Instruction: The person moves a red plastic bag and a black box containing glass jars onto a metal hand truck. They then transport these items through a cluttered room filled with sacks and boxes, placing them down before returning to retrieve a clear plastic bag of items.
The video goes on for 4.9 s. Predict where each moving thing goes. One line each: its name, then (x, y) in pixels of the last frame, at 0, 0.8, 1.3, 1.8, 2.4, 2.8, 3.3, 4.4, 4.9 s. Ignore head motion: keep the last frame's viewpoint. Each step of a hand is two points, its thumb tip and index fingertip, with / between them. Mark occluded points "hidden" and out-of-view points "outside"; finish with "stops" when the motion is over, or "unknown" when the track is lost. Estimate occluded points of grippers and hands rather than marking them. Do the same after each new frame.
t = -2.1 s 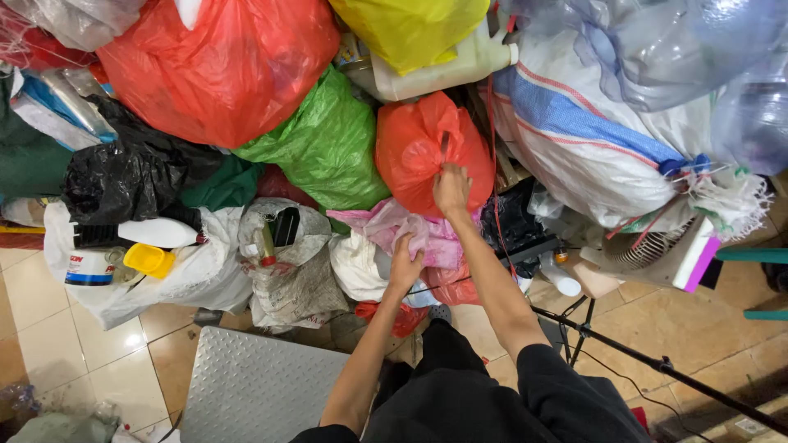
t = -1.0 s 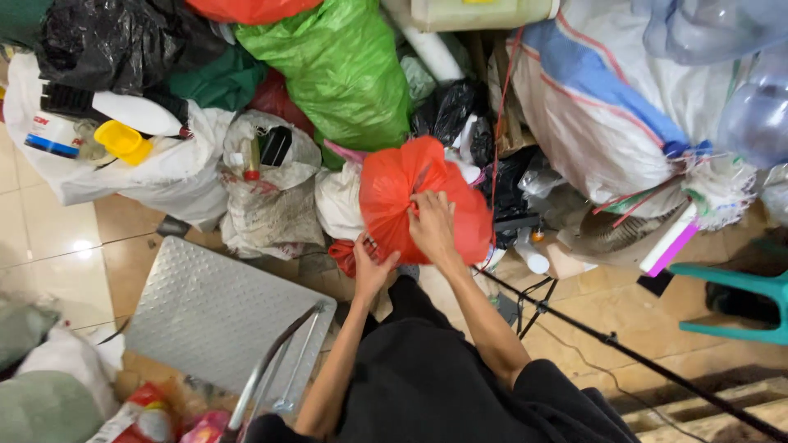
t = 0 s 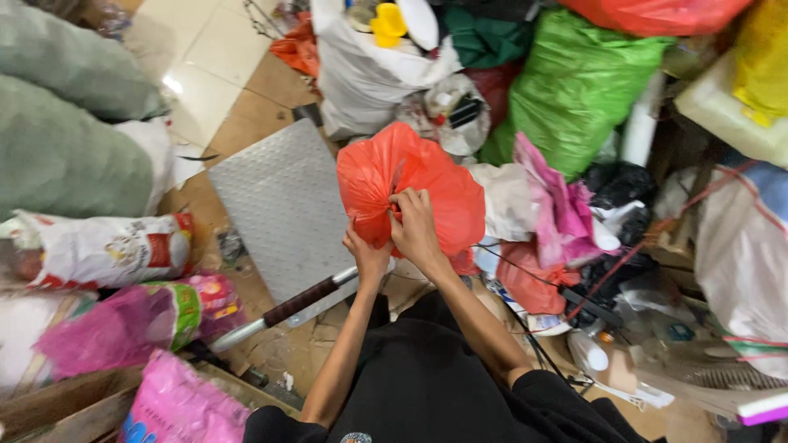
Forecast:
red knotted plastic bag: (410, 193) (169, 158) (159, 104) (154, 137) (166, 202) (30, 166) (30, 166) (29, 65) (28, 33)
metal platform hand truck: (286, 219) (286, 219) (286, 219) (286, 219) (286, 219) (286, 219) (256, 150) (263, 134) (255, 109)
left hand: (393, 237)/(352, 216) (309, 223)/(271, 233) (305, 216)/(272, 213) (302, 215)/(281, 199) (289, 229)/(264, 220) (280, 262)/(257, 238) (302, 241)/(301, 234) (269, 184)/(269, 181) (248, 168)/(250, 164)
right hand: (393, 212)/(392, 199) (292, 210)/(286, 203) (296, 209)/(292, 204) (297, 206)/(289, 201) (304, 228)/(304, 224) (299, 248)/(294, 231) (318, 222)/(315, 215) (294, 173)/(293, 166) (271, 153)/(270, 146)

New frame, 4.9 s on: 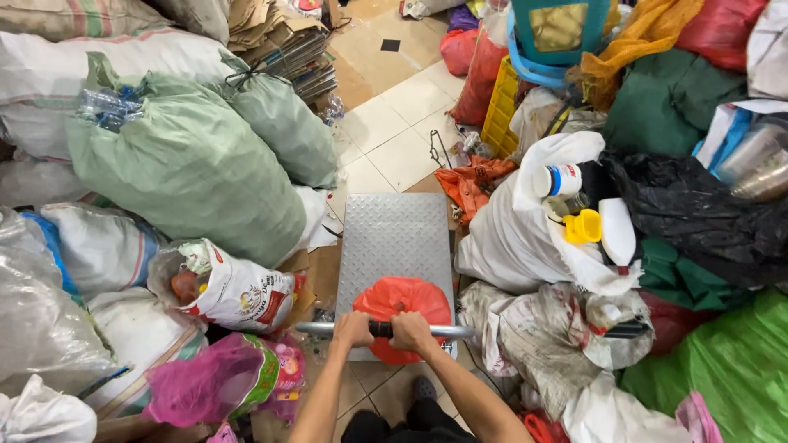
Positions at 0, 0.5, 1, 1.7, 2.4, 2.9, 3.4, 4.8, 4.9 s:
red knotted plastic bag: (403, 315) (435, 221) (432, 97) outside outside outside outside outside outside
metal platform hand truck: (395, 268) (399, 236) (410, 169) (411, 114) (417, 70) (411, 36) (406, 13) outside outside
left hand: (367, 335)/(370, 329) (381, 292)/(379, 288) (411, 216)/(410, 213) (401, 151)/(400, 148) (408, 99)/(406, 98) (416, 67)/(414, 67) (401, 38)/(400, 38) outside outside
right hand: (397, 336)/(400, 328) (407, 294)/(408, 290) (432, 214)/(433, 211) (419, 153)/(421, 151) (423, 102)/(424, 101) (431, 65)/(432, 63) (415, 39)/(416, 37) outside outside

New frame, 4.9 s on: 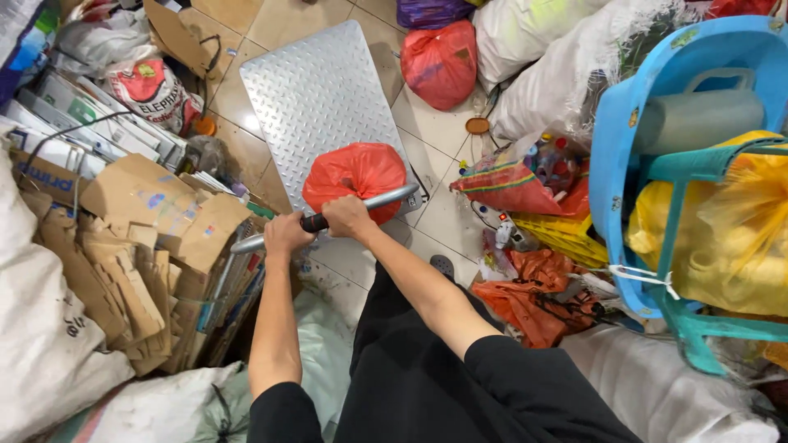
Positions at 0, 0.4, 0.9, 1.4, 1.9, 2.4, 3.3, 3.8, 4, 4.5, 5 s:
red knotted plastic bag: (356, 182) (328, 169) (313, 151) (302, 112) (334, 78) (344, 51) (280, 19) (216, 12) (190, 10) (184, 75) (202, 99)
metal platform hand truck: (329, 127) (302, 109) (280, 91) (264, 52) (289, 30) (299, 3) outside outside outside (254, 79) (254, 79)
left hand: (313, 227)/(302, 224) (294, 207)/(285, 202) (284, 173)/(279, 170) (285, 146)/(281, 138) (327, 103)/(322, 98) (342, 98)/(335, 90) (252, 54)/(247, 50) (184, 24)/(178, 44) (151, 25)/(147, 45) (191, 92)/(189, 96) (232, 116)/(232, 124)
right hand: (332, 223)/(332, 216) (346, 192)/(338, 177) (342, 160)/(338, 149) (339, 120)/(337, 112) (373, 67)/(370, 65) (383, 65)/(380, 55) (300, 40)/(298, 30) (235, 54)/(236, 35) (204, 57)/(210, 48) (222, 100)/(221, 97) (232, 126)/(231, 133)

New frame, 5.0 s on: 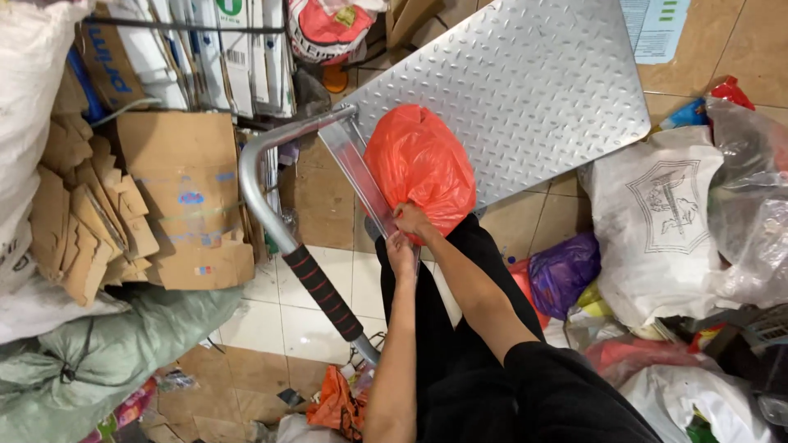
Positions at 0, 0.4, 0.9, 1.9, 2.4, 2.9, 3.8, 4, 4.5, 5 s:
red knotted plastic bag: (420, 170) (452, 184) (566, 302) outside outside outside outside outside outside outside
left hand: (403, 236)/(398, 231) (425, 247)/(418, 241) (472, 275)/(466, 258) outside/(560, 406) outside outside outside outside outside outside
right hand: (397, 224)/(393, 216) (465, 209)/(467, 206) (546, 303)/(557, 305) outside outside outside outside outside outside outside

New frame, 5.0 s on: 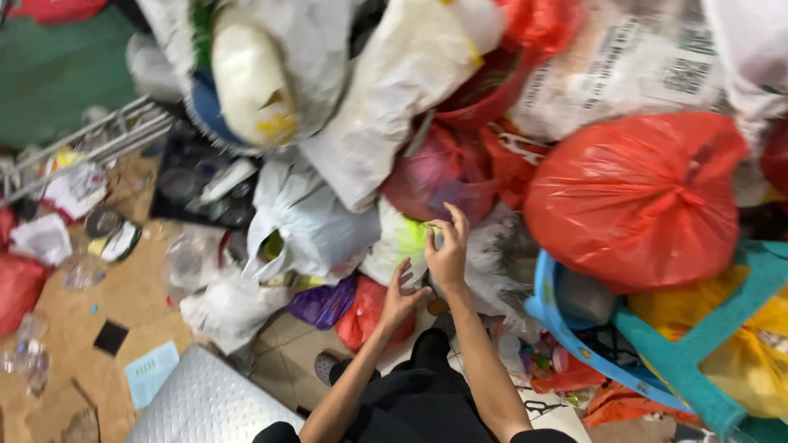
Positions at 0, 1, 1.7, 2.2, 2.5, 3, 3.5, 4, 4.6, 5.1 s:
black box of glass jars: (207, 178) (207, 178) (207, 178) (170, 148) (136, 157) (107, 247) (144, 413) outside outside outside
left hand: (430, 291)/(408, 257) (215, 337)/(206, 330) (177, 225)/(165, 219) (184, 198)/(187, 198) (167, 201)/(165, 202) (155, 300)/(157, 302) outside outside outside outside
right hand: (430, 229)/(433, 223) (203, 313)/(197, 305) (194, 163)/(193, 141) (200, 126)/(200, 119) (139, 126)/(136, 123) (99, 237)/(98, 233) (134, 388)/(132, 385) outside outside outside

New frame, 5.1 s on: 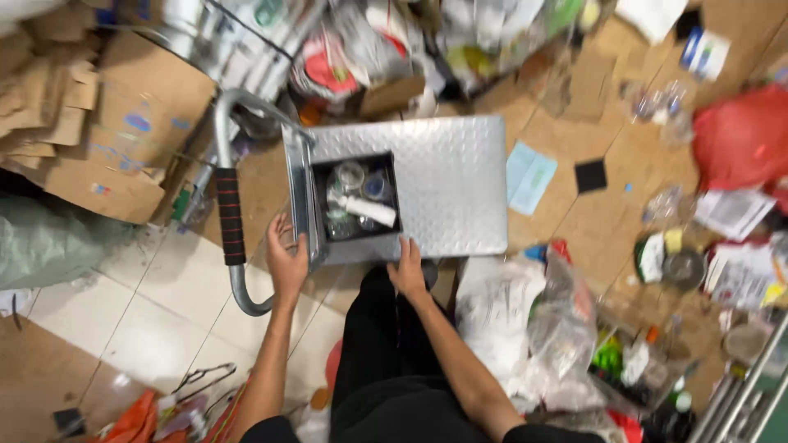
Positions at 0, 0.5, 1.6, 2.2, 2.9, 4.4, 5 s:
metal platform hand truck: (400, 188) (415, 231) (435, 281) (468, 260) (447, 252) (474, 234) (409, 293)
black box of glass jars: (357, 199) (357, 199) (357, 199) (427, 253) (411, 254) (454, 243) (386, 300)
left hand: (301, 234)/(275, 213) (294, 215)/(265, 190) (318, 266)/(319, 229) (377, 294)/(362, 244) (352, 243)/(353, 240) (404, 246)/(412, 241) (338, 285)/(345, 281)
right hand: (390, 263)/(404, 234) (324, 243)/(328, 206) (377, 293)/(391, 261) (376, 275)/(379, 245) (342, 271)/(353, 276) (406, 272)/(419, 271) (348, 311)/(357, 309)

